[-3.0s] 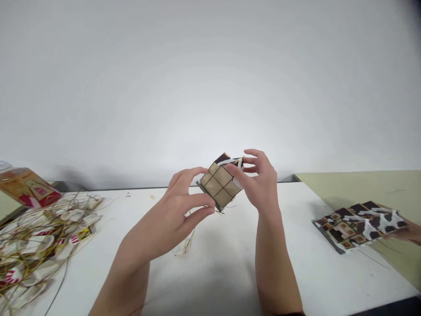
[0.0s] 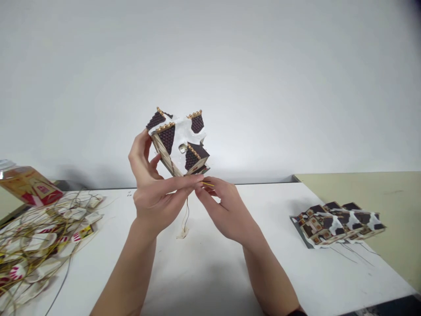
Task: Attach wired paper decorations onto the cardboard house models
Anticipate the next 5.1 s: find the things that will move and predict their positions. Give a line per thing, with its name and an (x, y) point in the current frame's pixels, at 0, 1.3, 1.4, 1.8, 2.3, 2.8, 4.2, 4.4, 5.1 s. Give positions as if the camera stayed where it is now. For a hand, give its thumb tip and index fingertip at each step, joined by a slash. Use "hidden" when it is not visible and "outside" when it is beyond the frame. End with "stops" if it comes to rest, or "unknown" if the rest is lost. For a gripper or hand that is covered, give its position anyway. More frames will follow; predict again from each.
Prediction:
snow-roofed house model: (179, 145) (181, 149) (179, 151) (178, 160) (178, 161) (181, 164) (186, 167) stops
wired red-striped awning decoration: (182, 233) (224, 241) (230, 239) (238, 220) (230, 225) (245, 225) (223, 222) (219, 218) (218, 221)
left hand: (196, 174)/(198, 184) (191, 178)/(190, 175) (189, 179)/(184, 174) (169, 176)/(155, 171) (158, 168)/(139, 161) (160, 168)/(144, 162) (171, 163)/(160, 162) stops
right hand: (200, 189)/(190, 196) (215, 179)/(215, 189) (220, 178)/(219, 187) (241, 168)/(239, 174) (228, 174)/(227, 179) (230, 174)/(222, 174) (211, 193)/(206, 186) (214, 191)/(205, 184) (221, 186)/(219, 182)

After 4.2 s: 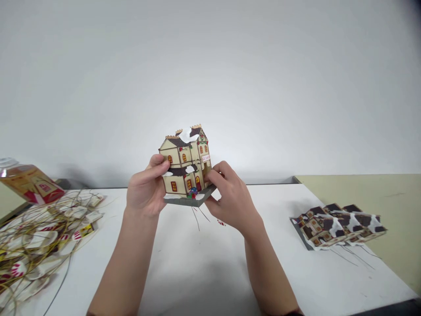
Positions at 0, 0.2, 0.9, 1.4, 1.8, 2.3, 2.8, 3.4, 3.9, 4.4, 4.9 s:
snow-roofed house model: (186, 167) (185, 166) (186, 164) (188, 165) (188, 164) (186, 159) (183, 161) (174, 161) (167, 157) (166, 156) (156, 152)
wired red-striped awning decoration: (222, 222) (218, 218) (218, 221) (219, 216) (214, 213) (222, 206) (216, 218) (201, 196) (203, 181) (198, 154) (193, 146)
left hand: (171, 163)/(160, 162) (171, 163)/(160, 160) (169, 163)/(158, 160) (172, 162)/(163, 158) (173, 164)/(160, 165) (170, 170)/(151, 173) (169, 159)/(168, 143) (161, 150)/(167, 141) (152, 147)/(158, 137) (151, 146)/(154, 138) (135, 147)/(143, 130)
right hand: (211, 193)/(206, 186) (214, 191)/(205, 184) (221, 186)/(219, 183) (222, 183)/(222, 187) (224, 181)/(224, 186) (226, 175)/(224, 181) (220, 172)/(222, 181) (221, 174)/(226, 181) (246, 169)/(253, 177) (292, 172)/(305, 180) (295, 190)/(307, 195)

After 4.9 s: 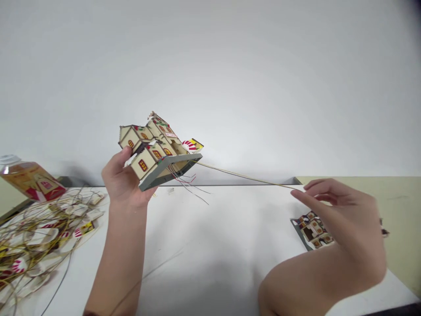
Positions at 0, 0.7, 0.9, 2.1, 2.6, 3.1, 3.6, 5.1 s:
snow-roofed house model: (155, 151) (148, 149) (156, 150) (187, 174) (188, 174) (187, 171) (188, 172) (191, 177)
wired red-striped awning decoration: (192, 146) (191, 142) (196, 145) (221, 177) (222, 174) (216, 171) (216, 175) (213, 180)
left hand: (134, 145)/(142, 129) (116, 153)/(127, 126) (123, 155)/(136, 128) (162, 164)/(178, 141) (164, 164)/(178, 143) (169, 172)/(168, 137) (172, 176)/(166, 136) (177, 184)/(168, 135)
right hand: (294, 190)/(306, 196) (263, 203)/(273, 206) (261, 203)/(269, 206) (233, 182)/(221, 161) (231, 182)/(226, 164) (219, 184)/(223, 177) (214, 188)/(219, 173) (214, 186)/(211, 179)

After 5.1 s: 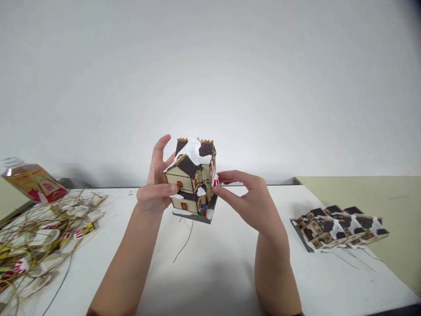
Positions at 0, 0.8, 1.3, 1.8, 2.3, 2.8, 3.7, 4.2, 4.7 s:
snow-roofed house model: (193, 179) (193, 179) (188, 178) (185, 177) (182, 178) (182, 179) (190, 176) (186, 173) (187, 173)
wired red-striped awning decoration: (216, 182) (213, 182) (209, 182) (206, 182) (204, 184) (203, 185) (208, 183) (207, 179) (208, 178)
left hand: (180, 186)/(171, 136) (180, 186)/(175, 140) (170, 182)/(168, 139) (165, 179)/(168, 137) (158, 175)/(174, 143) (158, 174)/(174, 147) (168, 171)/(176, 154) (166, 169)/(176, 148) (168, 167)/(180, 153)
right hand: (216, 188)/(214, 180) (210, 188)/(211, 181) (208, 189)/(209, 183) (205, 188)/(205, 182) (208, 187)/(207, 177) (209, 189)/(213, 187) (217, 185)/(222, 185) (212, 184)/(210, 183) (215, 183)/(209, 183)

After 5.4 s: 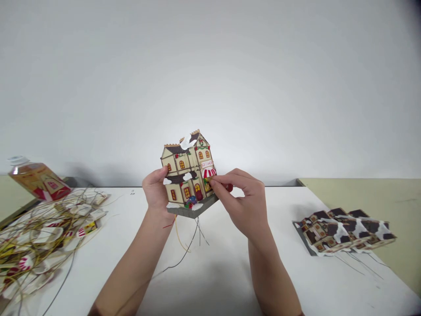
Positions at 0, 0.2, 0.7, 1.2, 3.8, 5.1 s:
right hand: (216, 183)/(209, 184) (219, 182)/(213, 184) (220, 187)/(206, 183) (227, 185)/(212, 183) (281, 279)/(272, 272) (321, 234)/(351, 236)

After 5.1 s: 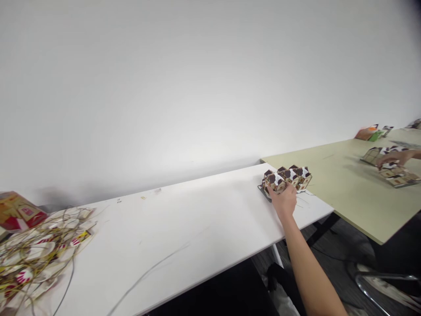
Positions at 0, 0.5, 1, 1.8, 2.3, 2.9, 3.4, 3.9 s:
snow-roofed house model: (273, 183) (263, 186) (232, 202) (198, 199) (190, 204) (187, 203) (186, 201) (192, 200)
wired red-striped awning decoration: hidden hidden hidden hidden hidden hidden (73, 206) (37, 150)
right hand: (270, 186)/(286, 182) (261, 193)/(271, 183) (236, 211)/(244, 196) (201, 203)/(210, 187) (192, 205)/(198, 190) (191, 204)/(195, 189) (191, 202)/(196, 189) (197, 192)/(199, 190)

